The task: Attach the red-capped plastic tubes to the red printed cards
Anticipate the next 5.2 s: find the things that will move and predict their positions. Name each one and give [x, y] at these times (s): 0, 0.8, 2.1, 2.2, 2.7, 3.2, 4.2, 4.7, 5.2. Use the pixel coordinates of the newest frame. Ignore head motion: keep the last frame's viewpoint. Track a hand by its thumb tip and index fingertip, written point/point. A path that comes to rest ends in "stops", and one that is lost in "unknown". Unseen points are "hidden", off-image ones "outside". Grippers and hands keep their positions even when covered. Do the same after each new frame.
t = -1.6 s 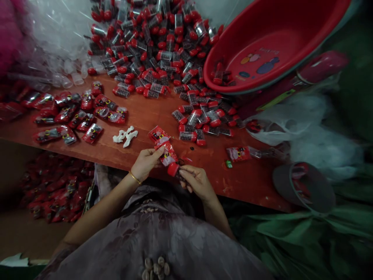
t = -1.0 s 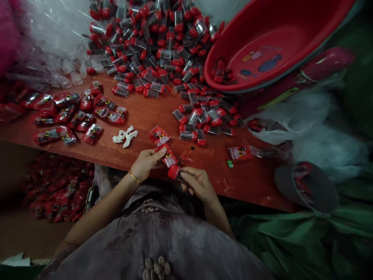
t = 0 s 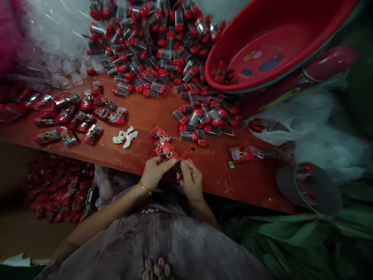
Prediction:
red printed card sleeve: [167, 152] [163, 149] [166, 147] [164, 147] [155, 153] hidden hidden hidden hidden
red-capped plastic tube: [178, 165] [174, 158] [172, 161] [172, 160] [161, 161] hidden hidden hidden hidden
red-capped plastic tube: [188, 136] [188, 136] [188, 136] [188, 136] [188, 136] [188, 136] [184, 144] stops
left hand: [177, 160]/[175, 161] [169, 150]/[171, 158] [170, 154]/[175, 159] [169, 156]/[172, 166] [162, 157]/[171, 159] unknown
right hand: [182, 162]/[177, 167] [175, 162]/[171, 164] [167, 165]/[165, 168] [167, 164]/[166, 168] [156, 166]/[166, 173] [168, 153]/[169, 154] [176, 151]/[176, 146] [157, 142]/[154, 138] [159, 140]/[156, 139]

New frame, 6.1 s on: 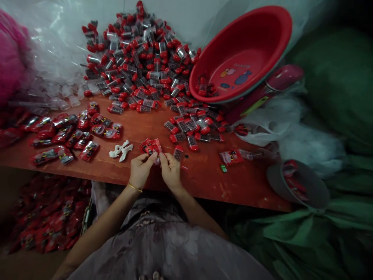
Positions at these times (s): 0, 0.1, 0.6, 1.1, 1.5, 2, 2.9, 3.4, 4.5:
red printed card sleeve: [154, 150] [156, 150] [157, 150] [155, 152] [156, 155] [155, 159] [166, 172] [151, 164] [156, 163]
red-capped plastic tube: [178, 154] [178, 154] [178, 154] [181, 156] [185, 159] [180, 160] [182, 160] [182, 164] [176, 172]
left hand: [158, 153]/[158, 156] [157, 154]/[156, 157] [160, 152]/[158, 155] [156, 148]/[153, 154] [156, 150]/[155, 155] [155, 153]/[152, 159] [169, 180]/[167, 171] [155, 162]/[154, 165] [161, 161]/[160, 164]
right hand: [161, 154]/[159, 163] [161, 155]/[158, 162] [168, 154]/[164, 157] [178, 159]/[182, 156] [182, 162]/[182, 160] [179, 164]/[180, 162] [173, 167]/[171, 169] [188, 164]/[173, 157] [174, 176]/[177, 172]

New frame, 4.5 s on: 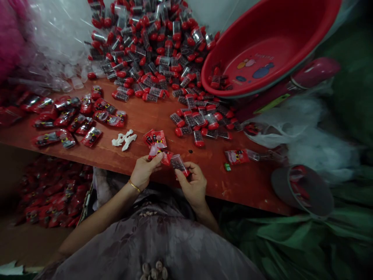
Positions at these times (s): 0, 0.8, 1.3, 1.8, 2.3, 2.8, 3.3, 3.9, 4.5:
red-capped plastic tube: [180, 166] [176, 165] [177, 164] [174, 165] [173, 166] [171, 168] [176, 170] [170, 168] [172, 171]
left hand: [166, 153]/[164, 157] [168, 158]/[165, 158] [165, 153]/[163, 155] [168, 156]/[165, 157] [169, 156]/[169, 158] [168, 152]/[172, 148] [171, 159]/[176, 159] [166, 154]/[173, 151] [161, 149]/[175, 150]
right hand: [177, 170]/[181, 166] [174, 169]/[176, 167] [175, 167]/[177, 166] [172, 169]/[174, 168] [172, 167]/[173, 168] [170, 170]/[171, 171] [174, 171]/[172, 169] [171, 169]/[170, 169] [171, 171]/[169, 170]

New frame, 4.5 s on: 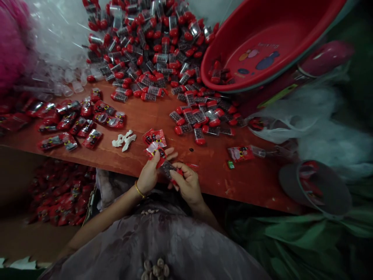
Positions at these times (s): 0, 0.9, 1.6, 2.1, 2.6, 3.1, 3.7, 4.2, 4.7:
red printed card sleeve: [156, 152] [169, 156] [169, 150] [170, 156] [162, 150] stops
red-capped plastic tube: [170, 170] [180, 158] [189, 155] [187, 158] [187, 161] [182, 163] [181, 164] [179, 167] [180, 171]
left hand: [158, 149]/[173, 150] [179, 166]/[179, 182] [170, 153]/[166, 158] [177, 158]/[175, 159] [168, 148]/[166, 153] [168, 149]/[168, 155] [167, 148]/[167, 155] [169, 150]/[169, 157] [169, 151]/[170, 157]
right hand: [169, 170]/[168, 169] [172, 160]/[177, 157] [180, 154]/[184, 152] [178, 158]/[184, 158] [183, 162]/[183, 161] [182, 166]/[181, 163] [182, 166]/[180, 164] [178, 167]/[175, 166] [179, 165]/[176, 167]

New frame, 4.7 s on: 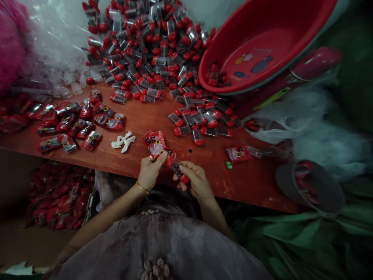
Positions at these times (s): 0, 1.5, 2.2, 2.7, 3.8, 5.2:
red printed card sleeve: [163, 154] [165, 154] [165, 151] [166, 151] [162, 185] [152, 184]
red-capped plastic tube: [179, 172] [181, 169] [181, 165] [176, 160] [165, 192] [152, 181]
left hand: [168, 152]/[169, 158] [169, 155]/[170, 160] [176, 157]/[174, 159] [175, 157]/[175, 161] [164, 188]/[169, 201] [147, 183]/[149, 192]
right hand: [179, 165]/[175, 168] [179, 166]/[177, 166] [176, 161]/[174, 163] [173, 165]/[175, 162] [164, 196]/[166, 173] [151, 186]/[147, 178]

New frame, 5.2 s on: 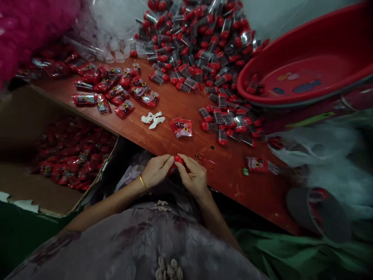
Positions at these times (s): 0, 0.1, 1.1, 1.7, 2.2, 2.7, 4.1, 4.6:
red printed card sleeve: [178, 161] [174, 160] [152, 155] [147, 147] [135, 151] hidden hidden hidden
red-capped plastic tube: [179, 158] [175, 158] [154, 150] [148, 140] [137, 144] hidden hidden hidden
small stack of red printed cards: [182, 128] [182, 128] [182, 128] [182, 128] [182, 128] [180, 121] [189, 114] [187, 115]
left hand: [175, 158]/[172, 168] [172, 157]/[170, 167] [152, 145]/[153, 157] [145, 137]/[149, 137] [134, 140]/[137, 143] [81, 142]/[72, 139] [153, 119]/[154, 113] [186, 116]/[186, 116]
right hand: [177, 162]/[174, 154] [175, 161]/[171, 155] [155, 151]/[151, 147] [155, 143]/[156, 132] [151, 142]/[148, 143] [182, 127]/[185, 119] [189, 134]/[190, 127] [193, 132]/[194, 126]

